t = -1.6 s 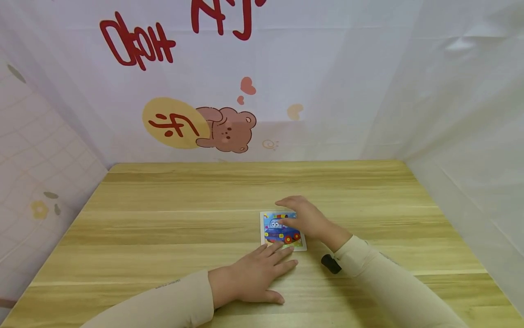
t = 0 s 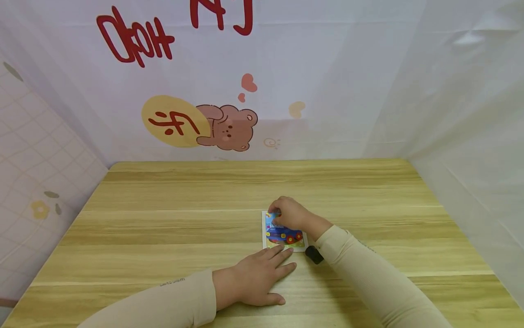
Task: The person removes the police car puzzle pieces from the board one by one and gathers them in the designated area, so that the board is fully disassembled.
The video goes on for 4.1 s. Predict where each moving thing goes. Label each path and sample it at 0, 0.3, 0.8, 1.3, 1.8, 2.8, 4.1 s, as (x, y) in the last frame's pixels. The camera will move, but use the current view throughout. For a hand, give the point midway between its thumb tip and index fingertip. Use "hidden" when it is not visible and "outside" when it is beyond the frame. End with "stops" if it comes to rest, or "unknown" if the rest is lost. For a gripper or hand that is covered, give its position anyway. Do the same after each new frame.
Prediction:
light blue corner puzzle piece with yellow mark: (271, 219) (271, 218) (270, 218) (270, 219) (270, 218) (301, 210) (316, 218)
right hand: (271, 220) (271, 220) (271, 219) (271, 217) (271, 215) (303, 206) (316, 217)

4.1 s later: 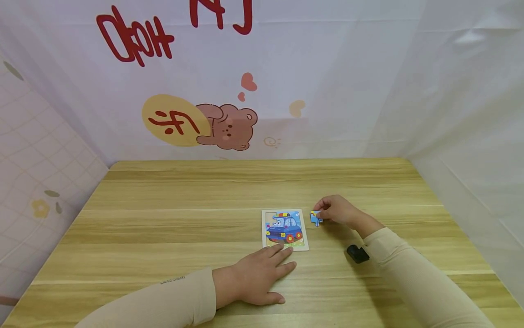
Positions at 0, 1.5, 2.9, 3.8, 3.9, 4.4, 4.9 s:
right hand: (316, 216) (316, 217) (284, 216) stops

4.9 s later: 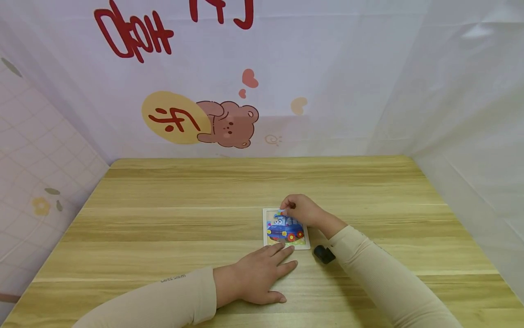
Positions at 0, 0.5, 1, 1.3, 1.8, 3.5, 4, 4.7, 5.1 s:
puzzle piece with police roof lights: (282, 213) (282, 213) (282, 213) (282, 213) (283, 210) (332, 213) (338, 215) stops
right hand: (283, 213) (283, 213) (283, 214) (284, 214) (284, 210) (332, 210) (339, 214) stops

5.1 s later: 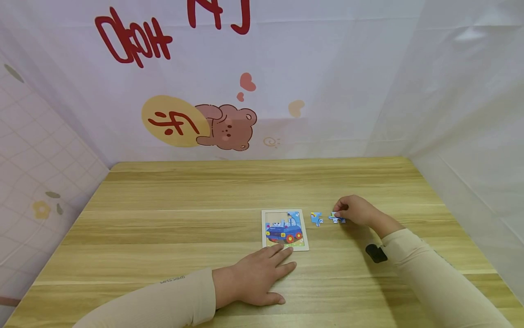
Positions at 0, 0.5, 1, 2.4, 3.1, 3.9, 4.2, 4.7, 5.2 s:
light blue corner puzzle piece with white cloud: (294, 217) (294, 217) (294, 217) (294, 216) (293, 216) (298, 206) (312, 202) (335, 201) (353, 206)
right hand: (337, 216) (337, 216) (322, 204) (292, 219) (292, 218) (298, 206) (311, 201) (336, 199) (353, 205)

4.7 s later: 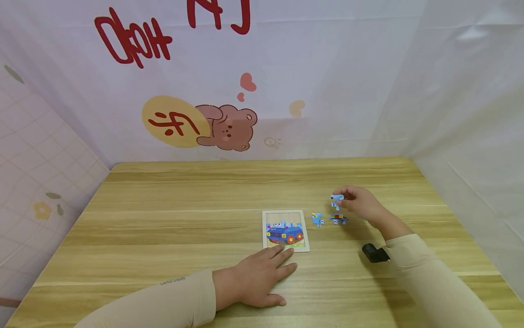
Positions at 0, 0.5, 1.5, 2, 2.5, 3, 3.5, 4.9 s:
light blue corner puzzle piece with white cloud: (337, 201) (354, 207) (359, 217) stops
right hand: (337, 200) (354, 206) (359, 218) (360, 218) (359, 218) (358, 213) (340, 203) (280, 225)

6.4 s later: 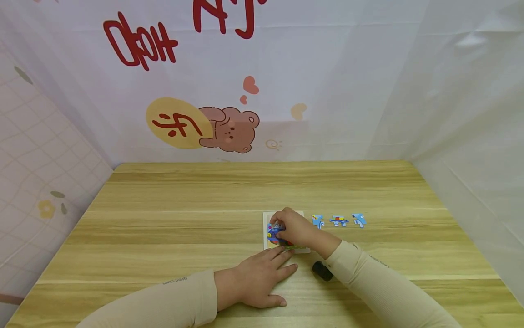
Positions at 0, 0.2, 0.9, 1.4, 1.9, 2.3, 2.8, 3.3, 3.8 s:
puzzle piece with car eye and headlight: (273, 231) (274, 230) (275, 226) (292, 218) (312, 218) (319, 225) (321, 236) stops
right hand: (273, 233) (273, 232) (276, 225) (293, 217) (314, 217) (320, 225) (321, 236) stops

